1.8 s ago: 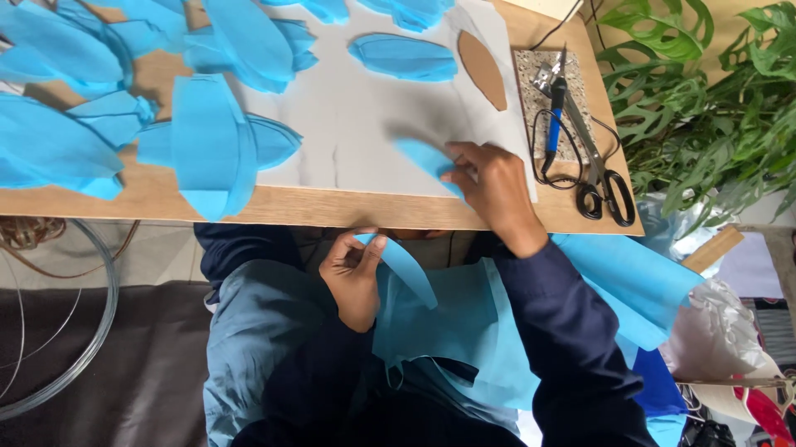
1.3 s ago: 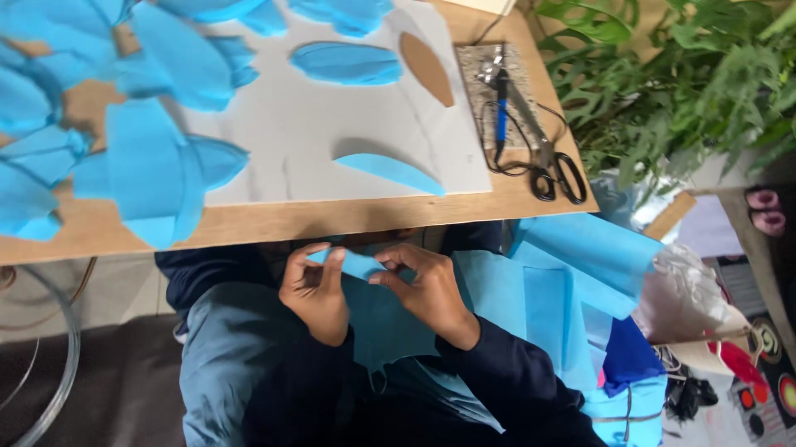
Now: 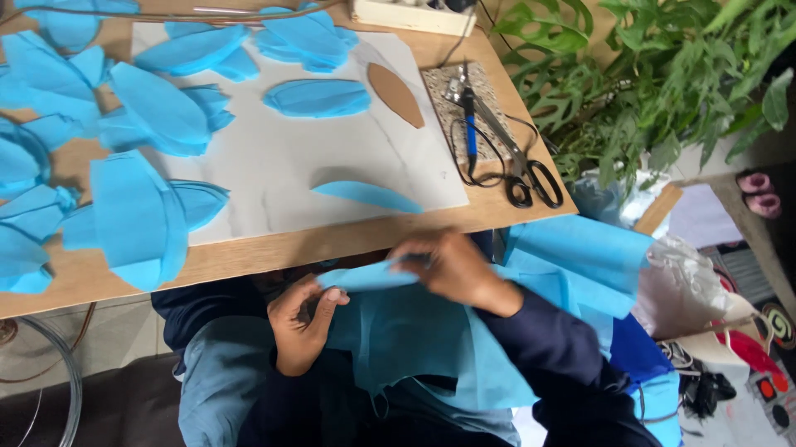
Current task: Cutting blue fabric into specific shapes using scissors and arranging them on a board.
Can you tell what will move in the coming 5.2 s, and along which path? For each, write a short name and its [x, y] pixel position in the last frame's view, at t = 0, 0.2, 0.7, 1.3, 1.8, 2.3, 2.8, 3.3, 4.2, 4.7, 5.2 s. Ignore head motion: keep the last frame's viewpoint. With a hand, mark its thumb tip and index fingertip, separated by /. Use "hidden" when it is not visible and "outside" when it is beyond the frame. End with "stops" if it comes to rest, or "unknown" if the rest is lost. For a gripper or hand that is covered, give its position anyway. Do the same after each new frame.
folded blue fabric petal: [367, 277] [402, 151] [300, 47] hidden hidden hidden hidden hidden hidden hidden hidden
left hand: [337, 289]/[339, 291] [318, 284]/[317, 268] [311, 272]/[318, 265] [297, 258]/[307, 263] [316, 119]/[316, 97] [316, 123]/[304, 95] [304, 100]/[296, 100] [306, 105]/[306, 90] [261, 95]/[265, 57] [284, 88]/[275, 76] [276, 86]/[267, 77]
right hand: [391, 270]/[387, 266] [424, 137]/[423, 135] [335, 54]/[325, 49] [342, 101]/[319, 98] [335, 115]/[327, 97] [334, 107]/[328, 98] [336, 94]/[331, 95] [340, 95]/[337, 97] [331, 93]/[345, 89] stops

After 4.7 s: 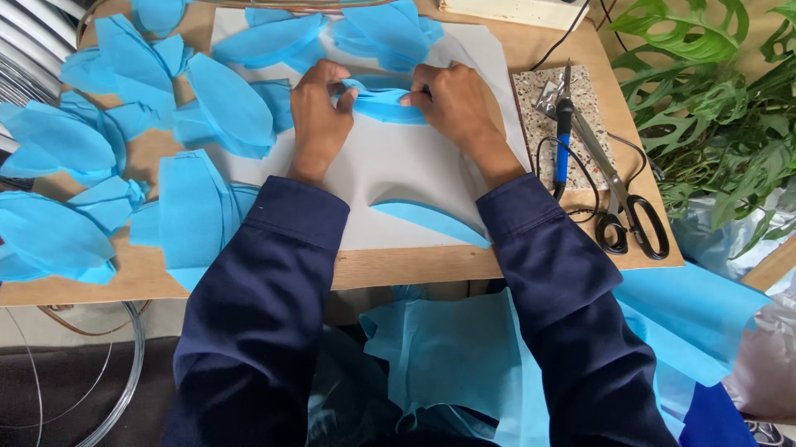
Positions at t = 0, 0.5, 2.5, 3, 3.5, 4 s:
left hand: [354, 90]/[346, 77] [346, 88]/[337, 80] [359, 108]/[356, 96] [338, 113]/[354, 106] [370, 112]/[364, 100] [362, 113]/[363, 107]

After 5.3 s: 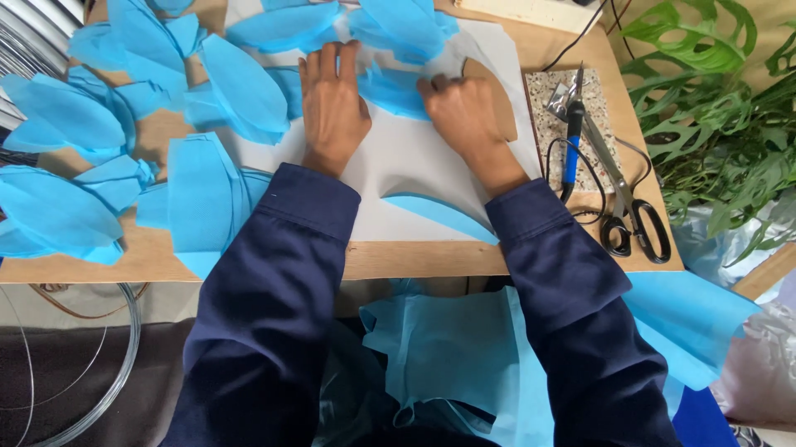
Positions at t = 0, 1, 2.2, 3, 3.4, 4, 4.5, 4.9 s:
stack of small blue fabric petals: [393, 91] [410, 91] [369, 197] [303, 261] [303, 267] [283, 269] [286, 269] [283, 274]
left hand: [348, 97]/[359, 47] [388, 111]/[395, 106] [349, 170]/[342, 145] [222, 242]/[247, 217] [206, 259]/[236, 237] [176, 270]/[208, 255] [181, 270]/[214, 253] [197, 266]/[224, 251]
right hand: [439, 96]/[432, 93] [412, 108]/[428, 78] [373, 232]/[377, 195] [332, 249]/[341, 273] [346, 251]/[340, 257] [343, 252]/[350, 248] [341, 260]/[346, 235] [327, 255]/[309, 226]

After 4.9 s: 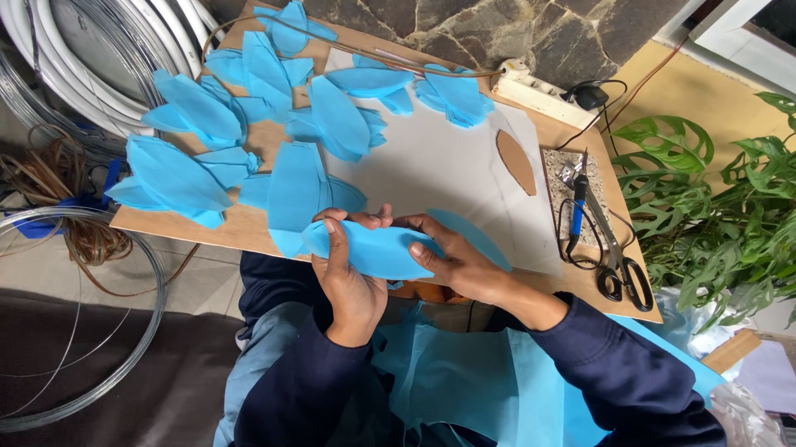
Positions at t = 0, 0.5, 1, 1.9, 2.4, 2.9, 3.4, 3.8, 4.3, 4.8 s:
stack of small blue fabric petals: [374, 250] [375, 224] [359, 54] [346, 58] [347, 60] [345, 60] [346, 63] [340, 66] stops
left hand: [325, 225]/[342, 220] [332, 227]/[334, 200] [418, 301]/[416, 281] [420, 288]/[421, 274] [420, 288]/[422, 276] [422, 289]/[424, 278] [423, 291]/[425, 277] [429, 297]/[431, 284] [436, 308]/[437, 291] [371, 277]/[363, 262]
right hand: [415, 238]/[394, 219] [430, 223]/[427, 230] [426, 81]/[428, 82] [402, 72]/[410, 69] [406, 74]/[413, 65] [410, 74]/[413, 67] [411, 82]/[417, 76] [447, 73]/[442, 72] [439, 74]/[433, 61] [319, 147]/[312, 137]

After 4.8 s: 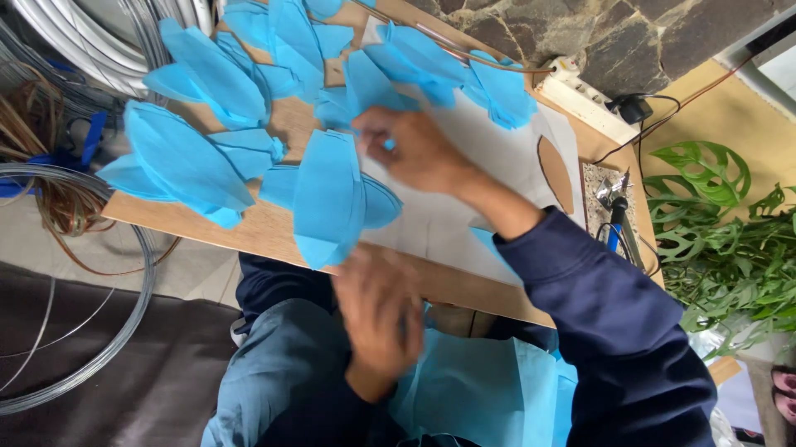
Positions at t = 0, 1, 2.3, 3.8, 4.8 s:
stack of large blue fabric petals: [328, 199] [323, 190] [326, 192] [380, 90] [372, 104]
stack of oval blue fabric petals: [379, 202] [379, 202] [379, 202] [379, 202] [323, 201]
left hand: [413, 304]/[405, 286] [380, 262]/[351, 231] [381, 262]/[352, 232] [361, 289]/[366, 275] [278, 277]/[261, 263]
right hand: [362, 142]/[355, 128] [315, 176]/[312, 129] [314, 179]/[292, 144] [401, 76]/[401, 64] [337, 200]/[338, 160]

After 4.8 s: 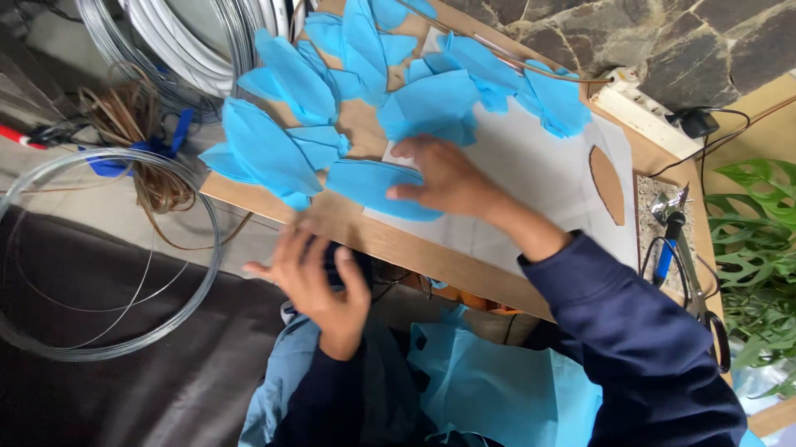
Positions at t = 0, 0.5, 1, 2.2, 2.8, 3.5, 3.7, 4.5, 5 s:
stack of oval blue fabric petals: [379, 189] [376, 189] [381, 189] [288, 138] [280, 150] [282, 160] stops
left hand: [341, 250]/[327, 236] [163, 178]/[159, 166] [231, 134]/[197, 114] [234, 167]/[186, 126] [232, 169]/[181, 126] [233, 171]/[171, 134] [225, 247]/[186, 242] [404, 336]/[413, 322] [405, 340]/[413, 323]
right hand: [393, 188]/[396, 152] [378, 201]/[388, 160] [378, 201]/[385, 154] [291, 127]/[314, 108] [293, 149]/[313, 117] [394, 201]/[390, 159] [532, 143]/[545, 109] [481, 173]/[465, 134] [403, 216]/[345, 184]

